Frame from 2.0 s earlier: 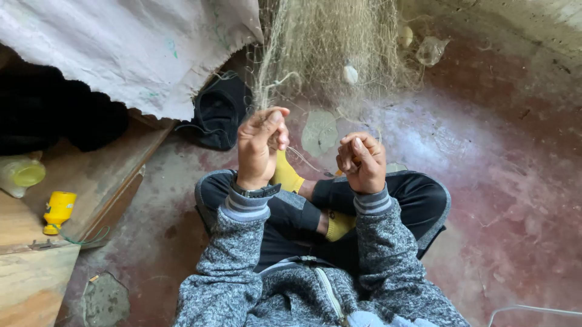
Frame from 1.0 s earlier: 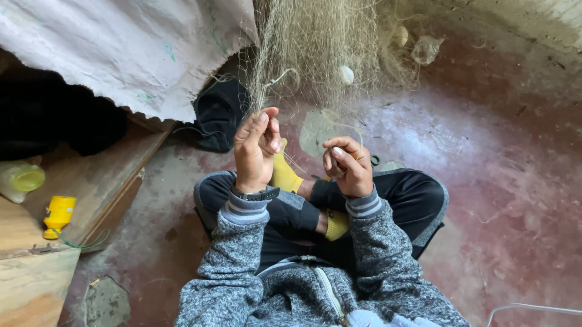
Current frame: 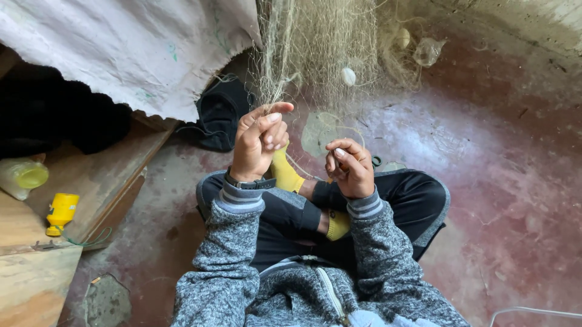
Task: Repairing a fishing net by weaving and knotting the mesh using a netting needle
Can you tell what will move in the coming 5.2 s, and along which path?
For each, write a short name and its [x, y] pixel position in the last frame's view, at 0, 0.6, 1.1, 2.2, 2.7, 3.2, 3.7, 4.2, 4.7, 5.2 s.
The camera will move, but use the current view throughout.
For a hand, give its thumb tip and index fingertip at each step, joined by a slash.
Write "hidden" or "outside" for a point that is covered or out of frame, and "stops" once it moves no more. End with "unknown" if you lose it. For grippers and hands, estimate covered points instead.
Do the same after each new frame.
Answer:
pale mesh fishing net with cord and floats: [316, 55] [313, 56] [312, 57] [320, 57] [325, 57] [315, 57] [300, 50] [325, 51] [320, 48] [313, 51]
orange netting needle: [332, 178] [333, 178] [350, 168] [320, 174] [309, 163] [297, 152] [318, 141] [369, 150] [363, 154] [369, 149]
left hand: [278, 118]/[291, 105] [276, 137]/[288, 133] [267, 135]/[271, 141] [235, 113]/[248, 96] [255, 144]/[288, 142] [218, 154]/[254, 138] [185, 154]/[213, 139] [245, 140]/[251, 137] [208, 127]/[216, 128] [183, 134]/[193, 133]
right hand: [339, 152]/[329, 145] [339, 152]/[332, 145] [354, 146]/[348, 139] [325, 153]/[315, 142] [301, 138]/[286, 124] [322, 137]/[270, 129] [335, 108]/[328, 96] [383, 132]/[378, 129] [377, 146]/[377, 138] [379, 138]/[373, 129]

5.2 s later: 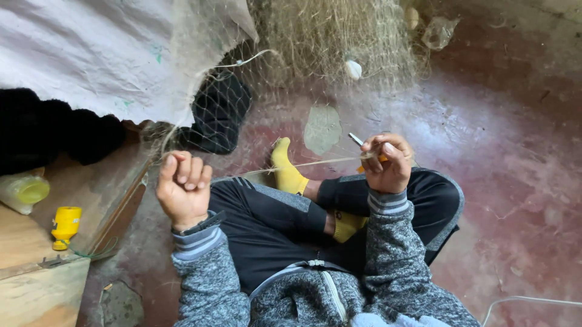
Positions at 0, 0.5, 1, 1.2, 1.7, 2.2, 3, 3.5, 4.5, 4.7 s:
pale mesh fishing net with cord and floats: [309, 59] [307, 60] [304, 58] [301, 64] [297, 71] [301, 71] [300, 83] stops
orange netting needle: [375, 161] [367, 162] [364, 176] [364, 178] [360, 180] [352, 182] [312, 193] [313, 173] [344, 180] [348, 179]
left hand: [173, 159]/[183, 158] [155, 156]/[162, 146] [162, 158]/[170, 148] [163, 158]/[171, 147] [165, 160]/[173, 152] [171, 153]/[178, 145] [229, 179]/[250, 175] [190, 190]/[205, 187] [173, 179]/[184, 174] [175, 179]/[186, 175]
right hand: [386, 148]/[379, 139] [376, 141]/[358, 140] [373, 152]/[358, 153] [373, 155]/[358, 156] [366, 157]/[354, 160] [359, 158]/[347, 159] [315, 190]/[289, 180] [323, 146]/[304, 142] [356, 158]/[341, 150] [361, 159]/[345, 152]

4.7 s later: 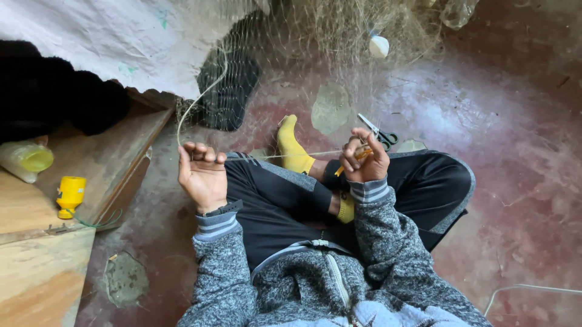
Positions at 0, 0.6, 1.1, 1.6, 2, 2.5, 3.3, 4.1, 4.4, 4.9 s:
pale mesh fishing net with cord and floats: [309, 55] [304, 60] [304, 62] [308, 63] [345, 59] [313, 64] [307, 57] [315, 64] [316, 64] [326, 53]
orange netting needle: [356, 157] [358, 173] [358, 174] [355, 174] [322, 188] [323, 175] [324, 153] [359, 160] [362, 163] [370, 161]
left hand: [180, 150]/[192, 145] [188, 150]/[202, 143] [187, 150]/[199, 141] [190, 147]/[201, 137] [219, 146]/[250, 133] [228, 177]/[251, 146] [224, 170]/[243, 153] [219, 174]/[235, 168] [233, 171]/[242, 170] [222, 169]/[233, 174]
right hand: [372, 136]/[355, 128] [371, 147]/[352, 146] [372, 146]/[351, 144] [369, 147]/[346, 148] [326, 165]/[308, 160] [281, 166]/[279, 147] [346, 121]/[299, 121] [412, 139]/[359, 119] [414, 143]/[362, 127] [419, 147]/[375, 130]

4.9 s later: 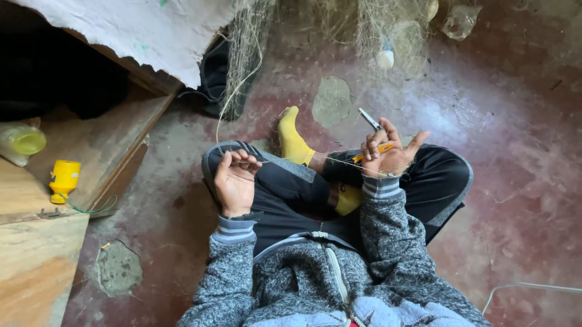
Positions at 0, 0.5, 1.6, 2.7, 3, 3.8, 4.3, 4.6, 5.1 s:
pale mesh fishing net with cord and floats: [336, 41] [328, 50] [328, 50] [329, 56] [360, 54] [315, 59] [295, 51] [287, 54] [294, 63]
orange netting needle: [375, 152] [376, 154] [365, 161] [357, 173] [342, 178] [309, 159] hidden hidden hidden
left hand: [226, 155]/[238, 160] [229, 157]/[240, 168] [180, 149]/[193, 157] [176, 132]/[189, 132] [245, 135]/[269, 130] [179, 175]/[195, 178] [168, 197]/[185, 200] [114, 225]/[131, 224] [120, 201]/[133, 196]
right hand: [423, 139]/[381, 121] [424, 141]/[383, 124] [402, 140]/[360, 124] [396, 147]/[343, 140] [379, 147]/[325, 148] [302, 165]/[310, 166] [329, 42]/[335, 22] [342, 10]/[347, 14] [506, 17]/[520, 8]

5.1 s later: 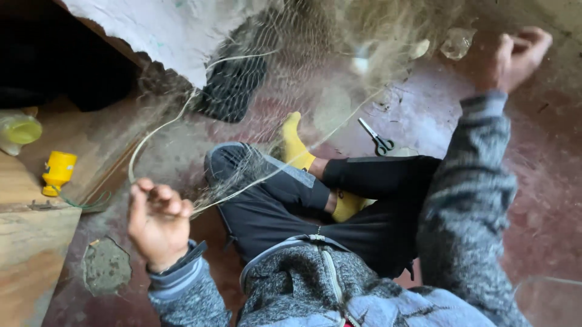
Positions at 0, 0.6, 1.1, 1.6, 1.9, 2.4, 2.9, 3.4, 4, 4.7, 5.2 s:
pale mesh fishing net with cord and floats: [314, 68] [299, 67] [300, 69] [307, 54] [329, 53] [338, 91] [350, 68] [339, 29] [340, 23] [337, 30] [340, 25]
orange netting needle: hidden [285, 183] [376, 201] [404, 211] [456, 210] [481, 223] [478, 234] [426, 200] [415, 188] [332, 188] [309, 169]
left hand: [134, 191]/[149, 187] [192, 177]/[203, 174] [204, 159]/[214, 164] [212, 122]/[219, 120] [217, 113]/[226, 115] [214, 162]/[219, 156] [204, 158]/[208, 153] [213, 121]/[218, 116] [208, 122]/[215, 116] [235, 139]/[244, 135] [245, 147]/[254, 143]
right hand: [509, 41]/[522, 34] [293, 150]/[266, 140] [387, 185]/[371, 177] [428, 193]/[414, 181] [481, 178]/[457, 172] [504, 191]/[474, 177] [499, 206]/[469, 191] [438, 170]/[422, 165] [431, 163]/[413, 158] [338, 155]/[330, 150] [343, 140]/[299, 120]

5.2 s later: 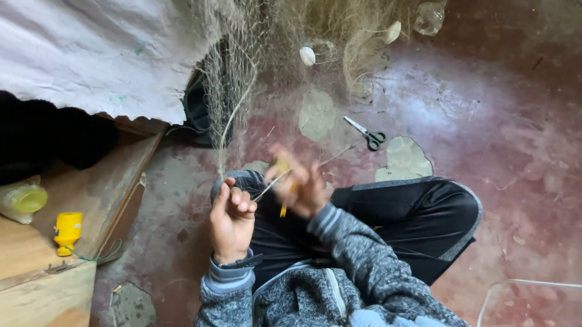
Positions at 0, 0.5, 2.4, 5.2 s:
pale mesh fishing net with cord and floats: [286, 50] [316, 52] [318, 64] [316, 96]
orange netting needle: [290, 194] [308, 195] [320, 202] [324, 202]
left hand: [223, 187]/[231, 181] [269, 251]/[303, 207] outside unknown
right hand: [317, 160]/[272, 148] [298, 187]/[303, 186] [319, 181]/[305, 173] [337, 168]/[304, 172]

